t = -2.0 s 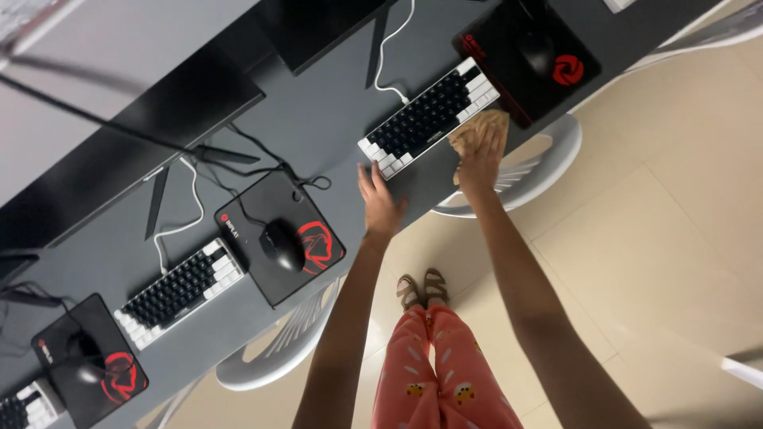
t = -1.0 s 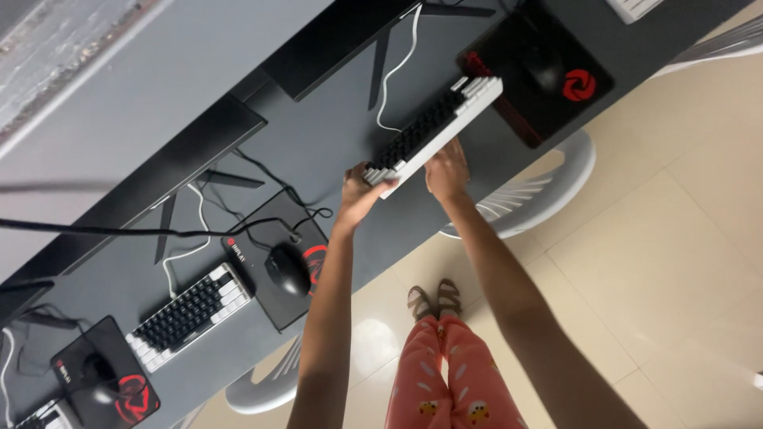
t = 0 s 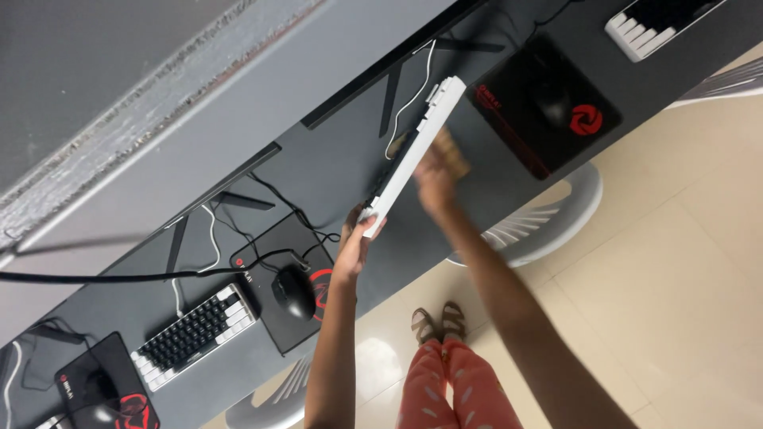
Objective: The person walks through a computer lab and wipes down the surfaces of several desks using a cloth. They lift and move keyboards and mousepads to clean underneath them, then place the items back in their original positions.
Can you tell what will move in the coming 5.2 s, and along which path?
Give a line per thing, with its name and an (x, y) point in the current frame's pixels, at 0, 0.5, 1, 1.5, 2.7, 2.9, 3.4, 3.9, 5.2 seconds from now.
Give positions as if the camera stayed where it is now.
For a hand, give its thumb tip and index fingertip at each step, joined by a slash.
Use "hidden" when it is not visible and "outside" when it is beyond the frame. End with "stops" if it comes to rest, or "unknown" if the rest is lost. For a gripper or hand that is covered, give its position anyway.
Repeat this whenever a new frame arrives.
tan cleaning cloth: (444, 153) (430, 145) (490, 158) (451, 218) (495, 186) (495, 193) (489, 200) (552, 188) (583, 156)
black and white keyboard: (412, 155) (410, 148) (407, 162) (435, 180) (431, 170) stops
black mousepad with red swirl logo: (544, 105) (544, 105) (544, 105) (544, 105) (544, 105) (544, 105) (544, 105) (538, 111) (523, 95)
left hand: (371, 217)/(366, 203) (372, 212)/(370, 197) (370, 221)/(359, 207) (399, 229)/(373, 203) (403, 227)/(364, 183) (405, 227)/(366, 183) (448, 239)/(432, 205) (510, 189)/(505, 182) (568, 113)/(544, 123)
right hand: (420, 161)/(422, 147) (430, 156)/(414, 153) (487, 183)/(484, 158) (452, 242)/(440, 225) (501, 216)/(496, 186) (503, 225)/(499, 195) (506, 221)/(491, 209) (570, 188)/(564, 184) (574, 147)/(573, 138)

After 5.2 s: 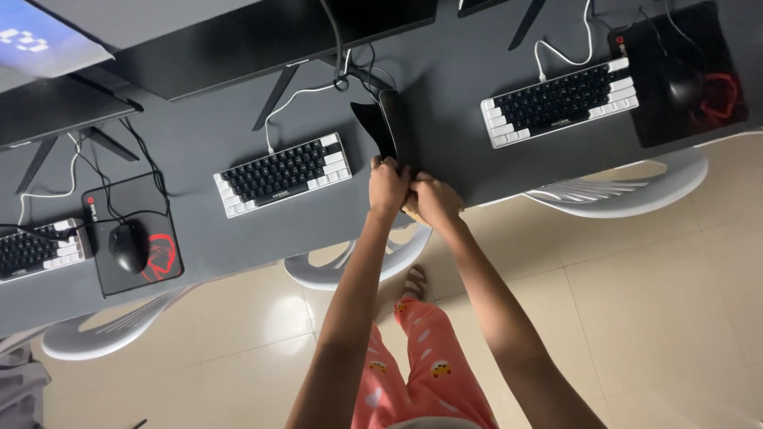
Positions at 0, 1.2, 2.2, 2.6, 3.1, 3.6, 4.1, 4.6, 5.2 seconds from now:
tan cleaning cloth: (412, 209) (373, 140) (425, 168) (419, 178) (443, 193) (443, 198) (453, 191) (392, 222) (344, 209)
black mousepad with red swirl logo: (387, 133) (342, 180) (375, 176) (380, 176) (395, 162) (398, 155) stops
left hand: (413, 166)/(393, 167) (343, 202)/(335, 206) (375, 192)/(365, 195) (379, 189)/(370, 191) (395, 175)/(387, 177) (380, 181)/(377, 164) (374, 198)/(373, 181) (327, 222)/(327, 214) (262, 216)/(226, 209)
right hand: (406, 198)/(411, 190) (367, 157)/(357, 140) (438, 187)/(429, 178) (411, 198)/(416, 182) (457, 207)/(444, 192) (429, 169)/(448, 187) (452, 165)/(453, 161) (374, 200)/(387, 190) (338, 189)/(358, 160)

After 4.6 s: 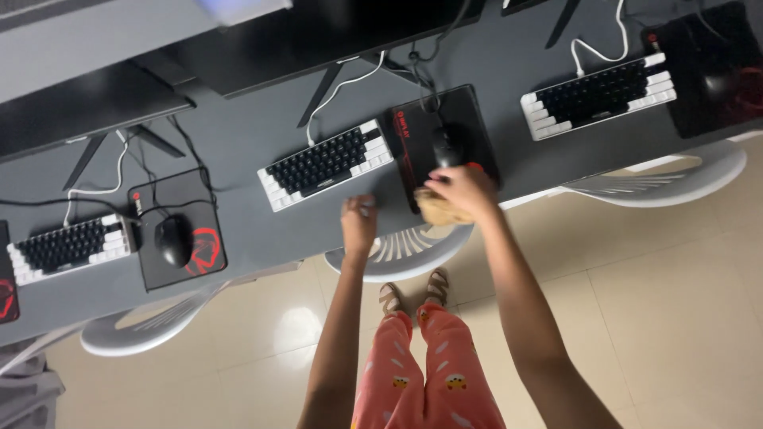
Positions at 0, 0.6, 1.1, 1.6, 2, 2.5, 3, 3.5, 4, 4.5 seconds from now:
tan cleaning cloth: (441, 207) (385, 201) (390, 216) (393, 216) (394, 220) (398, 219) (400, 213) (394, 213) (399, 216) (414, 222)
black and white keyboard: (325, 164) (330, 163) (334, 172) (339, 172) (331, 173) (334, 172) (335, 170) (332, 170) (332, 172) (337, 177)
left hand: (373, 211)/(374, 202) (306, 207)/(271, 200) (302, 209)/(278, 202) (308, 212)/(292, 202) (293, 212)/(280, 203) (297, 212)/(288, 207) (301, 212)/(294, 206) (287, 207)/(280, 203) (290, 209)/(281, 205) (304, 222)/(293, 215)
right hand: (426, 185)/(435, 177) (381, 180)/(399, 153) (387, 196)/(406, 169) (392, 196)/(413, 168) (388, 202)/(403, 171) (394, 200)/(408, 172) (396, 194)/(408, 169) (393, 193)/(406, 169) (394, 197)/(405, 170) (413, 202)/(420, 181)

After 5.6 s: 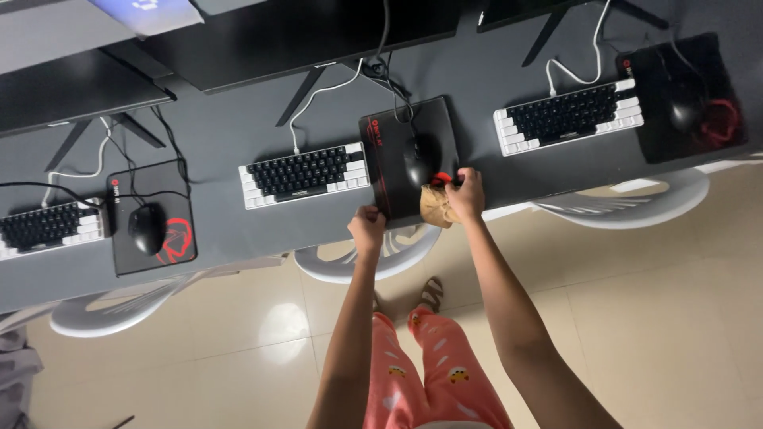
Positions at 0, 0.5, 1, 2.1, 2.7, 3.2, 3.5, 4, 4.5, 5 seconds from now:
tan cleaning cloth: (438, 206) (443, 208) (462, 245) (610, 171) (576, 169) (566, 168) (545, 180) (536, 169) (529, 118) (554, 130)
black and white keyboard: (569, 117) (569, 117) (569, 117) (569, 117) (576, 123) (575, 123) (591, 120) (579, 77) (532, 89) (545, 103)
left hand: (380, 212)/(376, 210) (379, 215)/(376, 212) (435, 245)/(435, 236) (535, 196)/(530, 184) (533, 169)/(516, 131) (527, 164)/(515, 102) (558, 162)/(523, 116) (555, 133)/(536, 129) (524, 144)/(506, 142) (536, 151)/(513, 143)
right hand: (448, 182)/(460, 172) (451, 185)/(469, 174) (476, 227)/(465, 227) (596, 195)/(595, 167) (563, 198)/(555, 177) (564, 193)/(555, 173) (535, 192)/(523, 174) (500, 168)/(505, 139) (513, 114)/(509, 104) (540, 146)/(536, 133)

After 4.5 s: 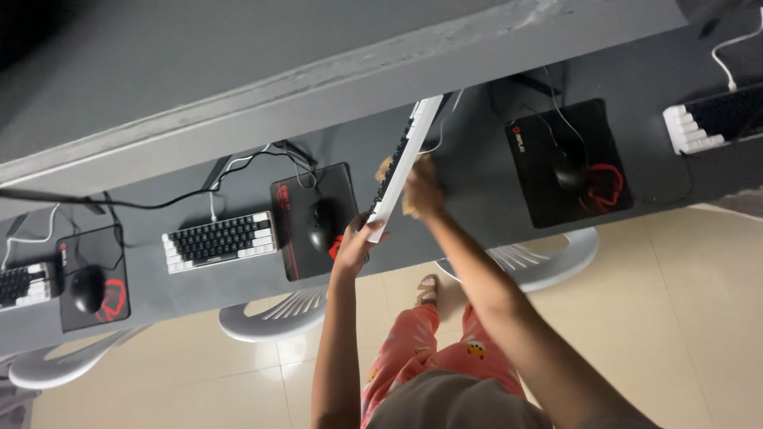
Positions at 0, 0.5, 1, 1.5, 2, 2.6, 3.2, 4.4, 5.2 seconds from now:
tan cleaning cloth: (415, 181) (444, 189) (497, 174) (512, 219) (505, 226) (505, 210) (587, 231) (591, 220) (633, 231)
black and white keyboard: (403, 161) (420, 171) (433, 172) (449, 192) (454, 191) (453, 186) (441, 195) stops
black mousepad with red helmet logo: (569, 163) (569, 163) (569, 163) (569, 163) (569, 163) (569, 163) (556, 169) (552, 155) (549, 165)
black wired mouse: (569, 168) (569, 168) (569, 168) (569, 168) (569, 168) (569, 168) (555, 177) hidden hidden
left hand: (378, 221)/(378, 212) (390, 226)/(386, 212) (405, 223)/(393, 204) (417, 235)/(394, 202) (404, 230)/(397, 176) (409, 227)/(398, 175) (518, 233)/(521, 225) (590, 175)/(551, 171) (558, 174)/(538, 172)
right hand: (399, 178)/(395, 168) (431, 203)/(428, 191) (497, 196)/(483, 171) (510, 237)/(503, 217) (517, 222)/(521, 195) (520, 204)/(516, 185) (602, 213)/(610, 202) (591, 204)/(581, 193) (624, 211)/(610, 211)

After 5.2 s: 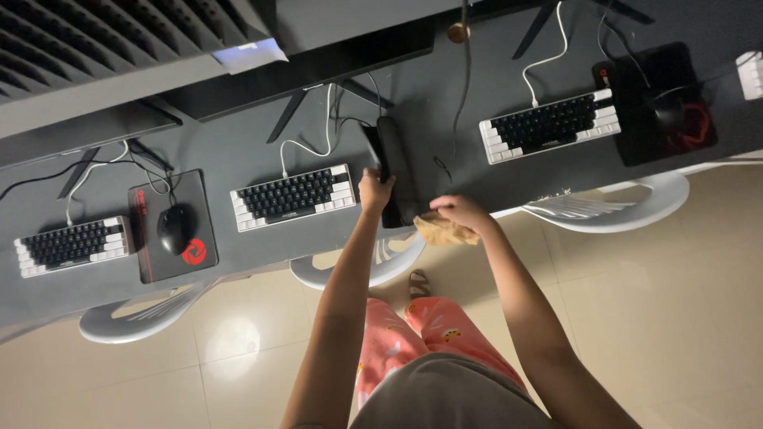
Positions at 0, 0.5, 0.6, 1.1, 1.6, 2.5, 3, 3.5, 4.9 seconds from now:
tan cleaning cloth: (445, 230) (416, 229) (416, 223) (386, 202) (370, 150) (426, 155) (440, 167) (457, 180) (405, 362)
black mousepad with red helmet logo: (391, 167) (385, 152) (383, 150) (343, 161) (339, 178) (379, 173) (387, 164) (398, 174) (342, 341)
black wired mouse: hidden hidden hidden hidden hidden hidden hidden (391, 177) (327, 340)
left hand: (394, 176)/(379, 174) (402, 181)/(368, 163) (398, 181)/(365, 164) (355, 172)/(327, 162) (353, 187)/(330, 179) (390, 182)/(368, 177) (395, 166)/(365, 158) (371, 194)/(358, 177) (278, 378)/(237, 331)
right hand: (436, 211)/(429, 211) (413, 210)/(400, 191) (414, 208)/(407, 200) (379, 225)/(378, 217) (361, 163)/(355, 147) (429, 172)/(422, 157) (436, 186)/(434, 163) (442, 207)/(440, 179) (357, 358)/(387, 297)

